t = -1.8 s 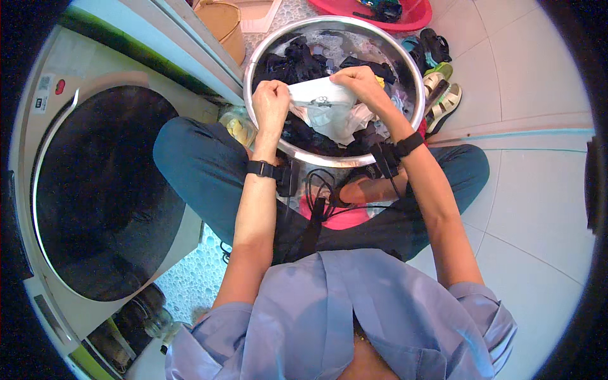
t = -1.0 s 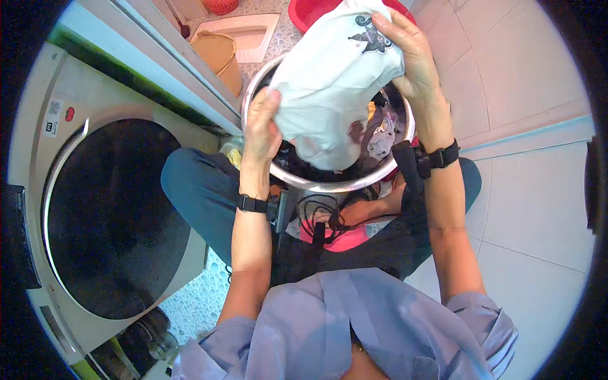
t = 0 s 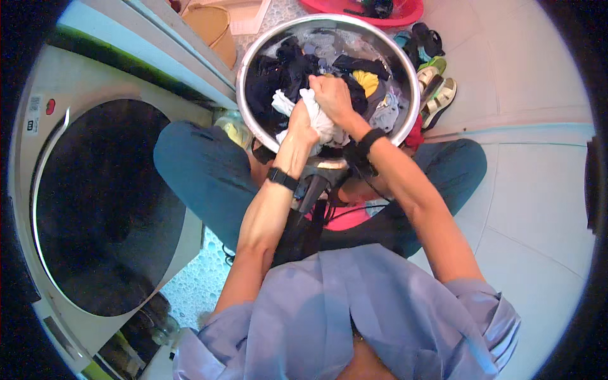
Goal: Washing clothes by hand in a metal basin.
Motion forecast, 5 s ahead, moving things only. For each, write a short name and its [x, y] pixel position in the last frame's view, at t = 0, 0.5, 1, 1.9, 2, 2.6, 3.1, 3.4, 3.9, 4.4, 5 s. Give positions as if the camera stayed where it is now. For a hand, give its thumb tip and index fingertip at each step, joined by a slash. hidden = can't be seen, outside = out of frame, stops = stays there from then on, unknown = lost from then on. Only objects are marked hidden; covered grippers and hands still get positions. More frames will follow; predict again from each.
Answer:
white garment with cartoon print: [320, 119] [328, 112] [326, 118] [333, 106] [331, 109] [346, 99] [349, 84] [343, 87] [337, 117] [328, 124] [324, 105]
left hand: [313, 87]/[324, 86] [281, 102]/[298, 93] [316, 85]/[330, 87] [314, 91]/[315, 88] [313, 90]/[315, 88] [310, 98]/[309, 87] [299, 70]/[301, 69] [276, 67]/[285, 68] [322, 83]/[336, 84] [315, 93]/[327, 91] [274, 80]/[284, 81]
right hand: [310, 79]/[319, 91] [272, 122]/[284, 122] [313, 79]/[321, 89] [360, 72]/[358, 66] [348, 80]/[347, 67] [367, 63]/[364, 63] [409, 55]/[409, 52] [405, 59]/[395, 55] [310, 78]/[320, 88] [310, 92]/[317, 99] [356, 75]/[353, 75]

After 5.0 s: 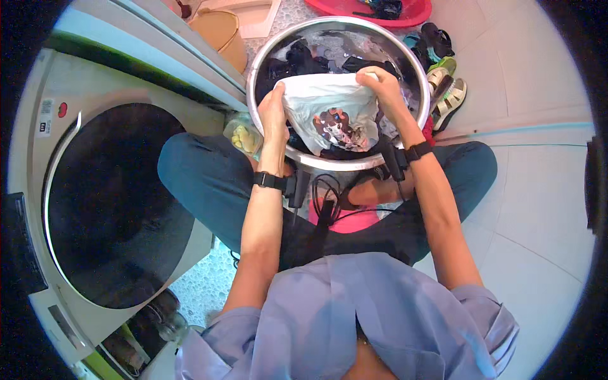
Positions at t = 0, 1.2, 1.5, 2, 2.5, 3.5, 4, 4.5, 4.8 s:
white garment with cartoon print: [330, 109] [327, 104] [332, 113] [347, 116] [344, 119] [326, 127] [342, 114] [340, 107] [341, 112]
small yellow soap piece: hidden hidden hidden hidden hidden hidden [299, 121] [278, 110] [239, 133]
left hand: [279, 86]/[289, 87] [265, 92]/[273, 87] [287, 107]/[300, 103] [329, 139]/[334, 135] [325, 135]/[332, 130] [284, 124]/[293, 123] [284, 124]/[296, 118] [291, 119]/[301, 114] [290, 124]/[304, 119]
right hand: [360, 78]/[357, 78] [370, 76]/[363, 74] [355, 75]/[354, 73] [240, 148]/[244, 147] [249, 154]/[251, 149] [330, 107]/[330, 103] [302, 124]/[301, 118] [275, 119]/[275, 109] [239, 135]/[247, 130]

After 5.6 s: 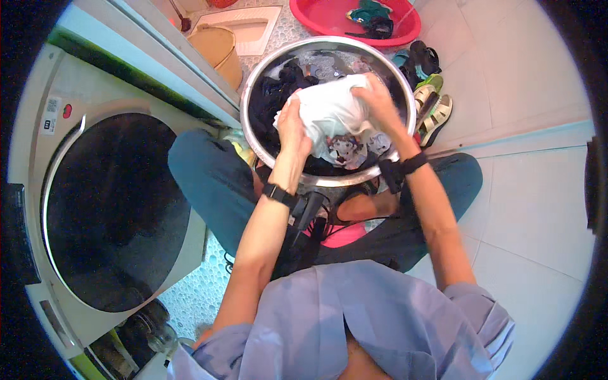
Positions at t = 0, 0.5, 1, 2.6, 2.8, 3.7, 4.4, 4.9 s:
white garment with cartoon print: [334, 114] [341, 127] [346, 127] [340, 130] [340, 130] [332, 127] [324, 139] [336, 132]
left hand: [295, 96]/[304, 90] [300, 108]/[306, 108] [317, 106]/[326, 108] [295, 100]/[304, 108] [299, 107]/[309, 105] [299, 120]/[294, 116] [285, 90]/[305, 94] [290, 120]/[298, 118]
right hand: [353, 93]/[352, 83] [292, 115]/[301, 121] [298, 116]/[308, 121] [288, 118]/[292, 121] [291, 112]/[300, 118] [350, 95]/[353, 85] [302, 110]/[298, 107] [278, 133]/[285, 135]

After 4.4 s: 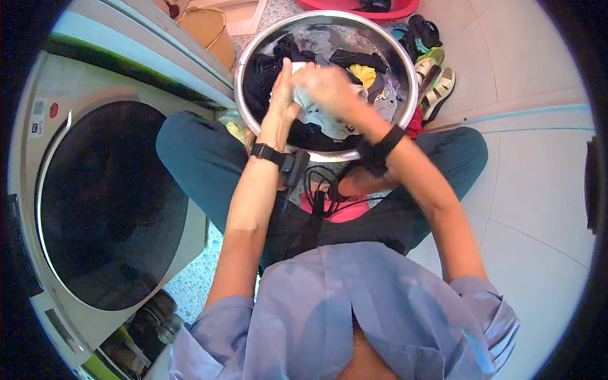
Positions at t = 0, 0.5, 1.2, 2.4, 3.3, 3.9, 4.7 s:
white garment with cartoon print: [328, 112] [340, 105] [338, 68] [327, 108] [321, 95] [328, 87] [325, 114]
left hand: [286, 63]/[307, 66] [292, 93]/[300, 92] [320, 62]/[310, 49] [301, 59]/[306, 61] [289, 59]/[304, 52] [304, 65]/[307, 74] [309, 74]/[319, 75]
right hand: [304, 82]/[299, 79] [279, 106]/[286, 109] [343, 15]/[339, 16] [345, 90]/[354, 88] [331, 59]/[322, 68] [342, 42]/[332, 32] [300, 71]/[309, 79]

